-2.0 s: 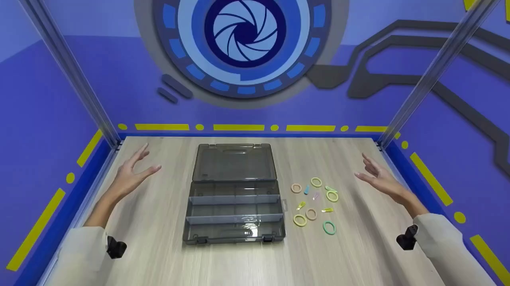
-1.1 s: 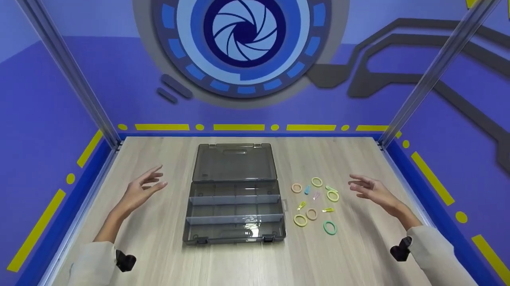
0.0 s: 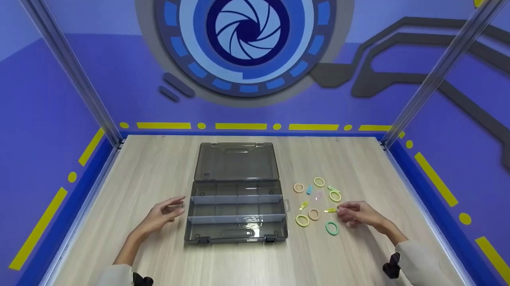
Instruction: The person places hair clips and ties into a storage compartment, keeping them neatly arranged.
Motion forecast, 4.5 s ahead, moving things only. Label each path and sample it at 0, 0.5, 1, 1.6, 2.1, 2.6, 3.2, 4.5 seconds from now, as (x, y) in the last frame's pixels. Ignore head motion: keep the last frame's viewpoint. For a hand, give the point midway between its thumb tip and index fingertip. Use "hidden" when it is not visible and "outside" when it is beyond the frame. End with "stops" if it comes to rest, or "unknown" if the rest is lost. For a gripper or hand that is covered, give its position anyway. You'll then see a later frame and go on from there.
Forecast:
yellow hair clip: (330, 211) (330, 211) (328, 208) (331, 206) (335, 208) (335, 207) (332, 203) (276, 194)
right hand: (342, 212) (338, 216) (335, 210) (334, 212) (338, 212) (338, 212) (335, 207) (279, 197)

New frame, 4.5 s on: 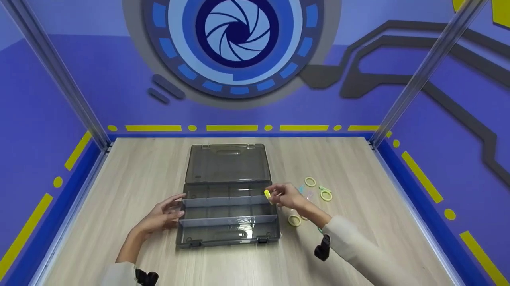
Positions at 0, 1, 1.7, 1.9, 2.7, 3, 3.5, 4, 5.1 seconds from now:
yellow hair clip: (268, 195) (233, 199) (216, 208) (214, 209) (207, 213) (205, 214) (196, 214) (195, 214) (198, 218)
right hand: (271, 198) (237, 202) (222, 212) (219, 214) (215, 215) (212, 216) (202, 217) (202, 217) (209, 213)

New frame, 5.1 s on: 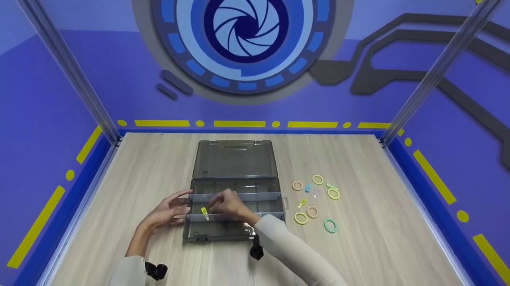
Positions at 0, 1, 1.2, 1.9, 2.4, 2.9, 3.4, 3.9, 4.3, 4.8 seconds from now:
right hand: (216, 209) (279, 183) (296, 185) (322, 195) (322, 195) (321, 195) (322, 198) (323, 200) (324, 200) (320, 198)

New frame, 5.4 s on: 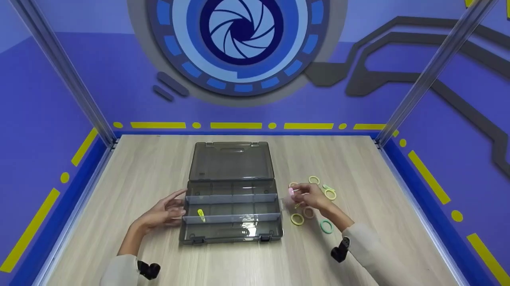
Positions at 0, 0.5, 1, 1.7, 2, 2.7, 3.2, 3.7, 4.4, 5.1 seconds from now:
pink hair clip: (292, 192) (271, 195) (252, 198) (225, 205) (220, 207) (217, 211) stops
right hand: (295, 196) (275, 197) (254, 201) (228, 208) (225, 210) (224, 212) (225, 211) (231, 208) (263, 184) (294, 178)

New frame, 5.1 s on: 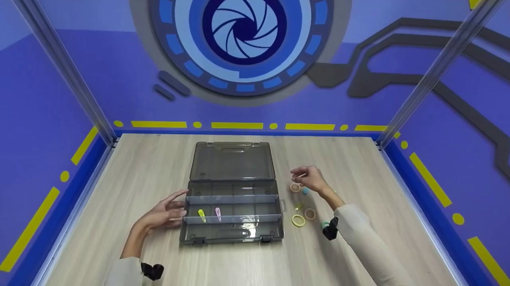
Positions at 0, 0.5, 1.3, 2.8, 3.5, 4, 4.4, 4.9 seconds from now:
right hand: (295, 179) (307, 186) (310, 194) (308, 196) (310, 193) (311, 196) stops

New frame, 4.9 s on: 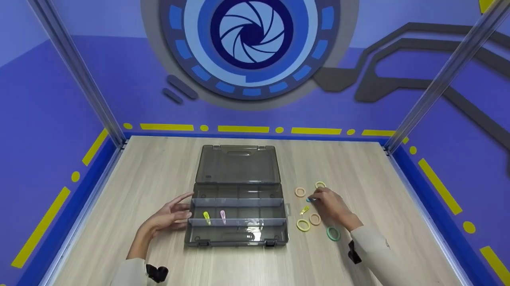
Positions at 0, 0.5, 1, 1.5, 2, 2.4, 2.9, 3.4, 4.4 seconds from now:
blue hair clip: (311, 199) (311, 198) (314, 194) (313, 190) (299, 192) (289, 191) (273, 192) (261, 194) (246, 210)
right hand: (314, 202) (315, 202) (318, 196) (316, 193) (304, 195) (293, 195) (277, 194) (264, 198) (253, 213)

